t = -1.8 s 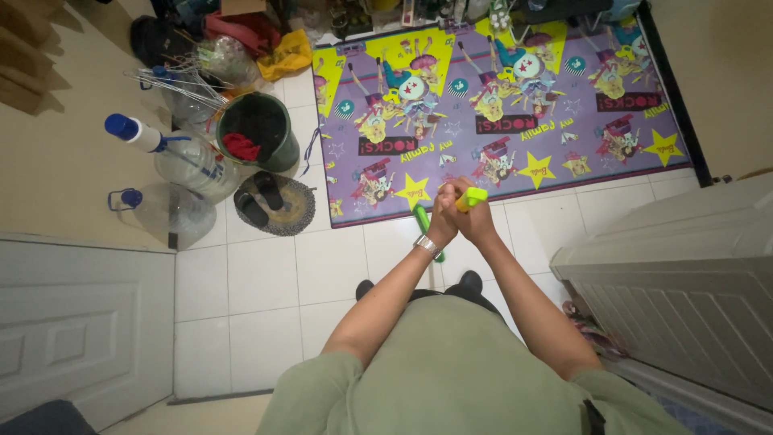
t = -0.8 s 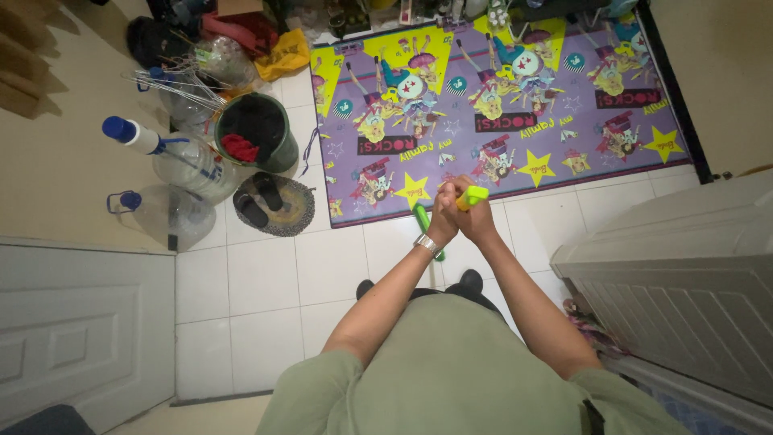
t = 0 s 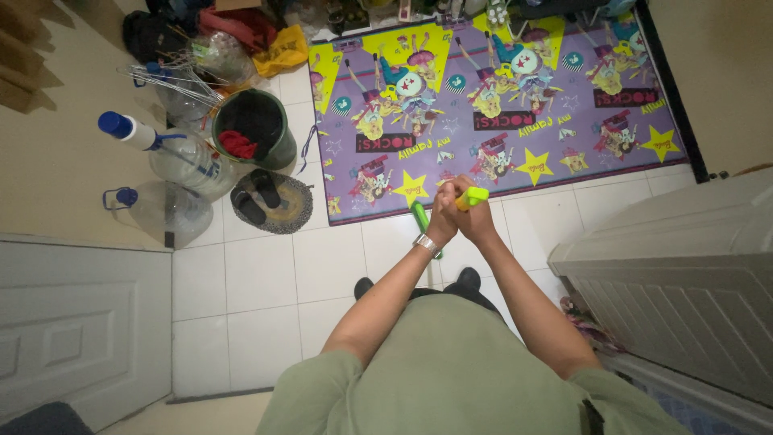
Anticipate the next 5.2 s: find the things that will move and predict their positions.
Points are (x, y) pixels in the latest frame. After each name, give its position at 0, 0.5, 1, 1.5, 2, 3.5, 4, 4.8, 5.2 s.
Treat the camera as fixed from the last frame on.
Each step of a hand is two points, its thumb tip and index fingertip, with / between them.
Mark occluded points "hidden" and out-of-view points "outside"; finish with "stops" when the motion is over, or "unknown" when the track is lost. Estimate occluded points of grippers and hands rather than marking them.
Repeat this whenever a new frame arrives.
left hand: (449, 184)/(472, 194) (449, 186)/(471, 196) (450, 184)/(468, 195) (450, 184)/(468, 196) (448, 182)/(468, 195) (448, 180)/(464, 194) (447, 179)/(463, 191) (443, 179)/(457, 190) (440, 179)/(456, 191)

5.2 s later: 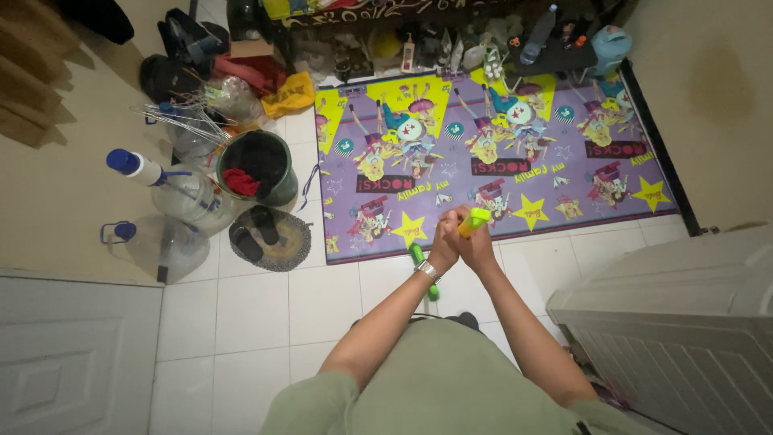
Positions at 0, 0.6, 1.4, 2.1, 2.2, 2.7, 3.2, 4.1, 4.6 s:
left hand: (453, 213)/(469, 226) (451, 214)/(468, 227) (452, 214)/(465, 225) (448, 216)/(466, 231) (447, 216)/(466, 227) (446, 215)/(463, 230) (441, 218)/(458, 232) (442, 225)/(454, 235) (469, 238)/(475, 234)
right hand: (444, 222)/(445, 219) (443, 225)/(444, 221) (442, 225)/(443, 220) (441, 226)/(442, 220) (439, 229)/(442, 220) (439, 222)/(438, 220) (436, 232)/(435, 225) (437, 230)/(435, 231) (458, 232)/(457, 239)

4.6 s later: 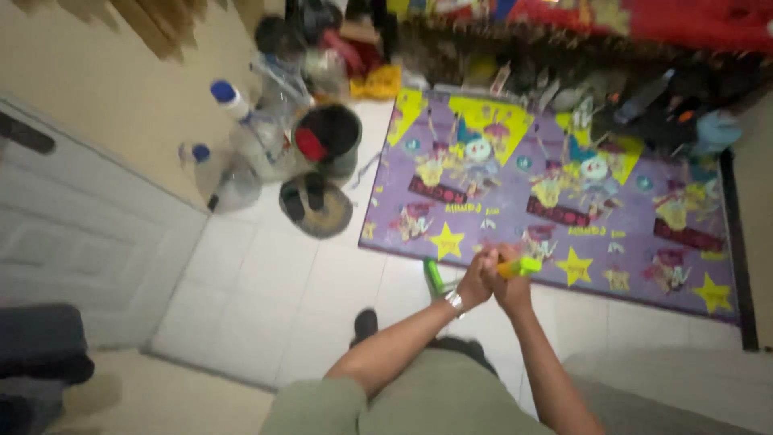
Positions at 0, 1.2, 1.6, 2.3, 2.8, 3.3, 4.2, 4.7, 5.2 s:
green floor squeegee with yellow grip: (477, 275) (476, 288) (481, 287) (482, 293) (480, 294) (488, 292) (457, 289) (408, 288) (361, 291)
left hand: (500, 264)/(507, 261) (513, 282)/(507, 287) (516, 281)/(512, 287) (506, 285)/(515, 288) (498, 280)/(511, 285) (500, 276)/(509, 281) (483, 297)/(481, 294) (425, 286)/(427, 277) (385, 281)/(391, 286)
right hand: (489, 256)/(487, 263) (494, 274)/(489, 265) (501, 273)/(493, 264) (484, 273)/(483, 275) (480, 277)/(479, 275) (482, 269)/(485, 269) (436, 283)/(445, 277) (372, 284)/(383, 285) (354, 281)/(363, 296)

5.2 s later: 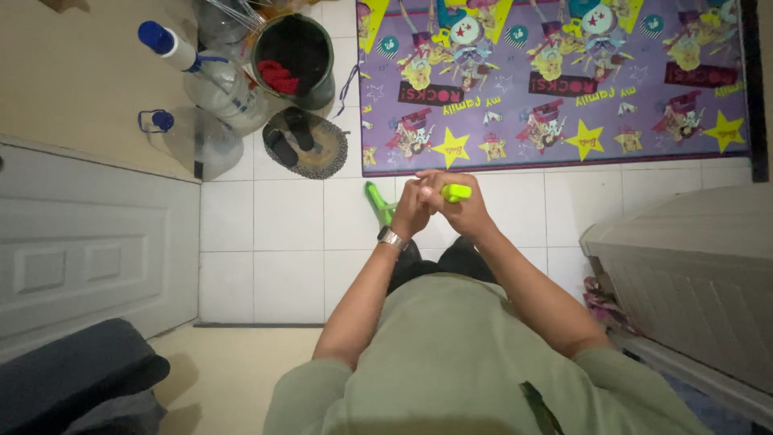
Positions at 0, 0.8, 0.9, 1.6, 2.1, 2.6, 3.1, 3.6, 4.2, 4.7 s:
green floor squeegee with yellow grip: (417, 203) (577, 199) (603, 197) (542, 192) (460, 197) (397, 210) (426, 212) (577, 185) (552, 185) (457, 207)
left hand: (436, 189)/(435, 197) (558, 214)/(560, 206) (579, 212)/(581, 208) (528, 204)/(526, 193) (461, 204)/(454, 201) (403, 218)/(399, 214) (425, 221)/(422, 212) (560, 196)/(561, 191) (538, 180)/(545, 179) (454, 204)/(457, 192)
right hand: (424, 190)/(435, 205) (674, 169)/(664, 193) (698, 173)/(683, 190) (551, 174)/(570, 182) (467, 184)/(486, 192) (433, 184)/(442, 197) (493, 185)/(500, 205) (620, 166)/(628, 182) (541, 166)/(548, 176) (435, 203)/(442, 204)

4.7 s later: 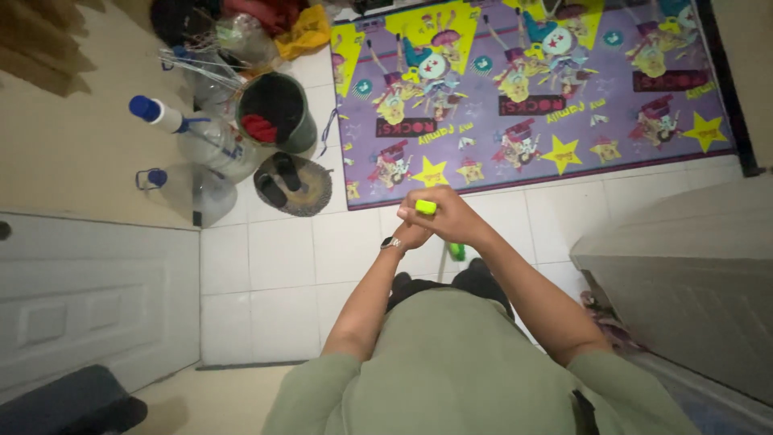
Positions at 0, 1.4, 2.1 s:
green floor squeegee with yellow grip: (435, 221) (527, 207) (520, 200)
left hand: (440, 221)/(444, 209) (517, 222)/(513, 216) (519, 199)/(526, 185)
right hand: (400, 213)/(409, 215) (611, 168)/(609, 195) (500, 183)/(509, 191)

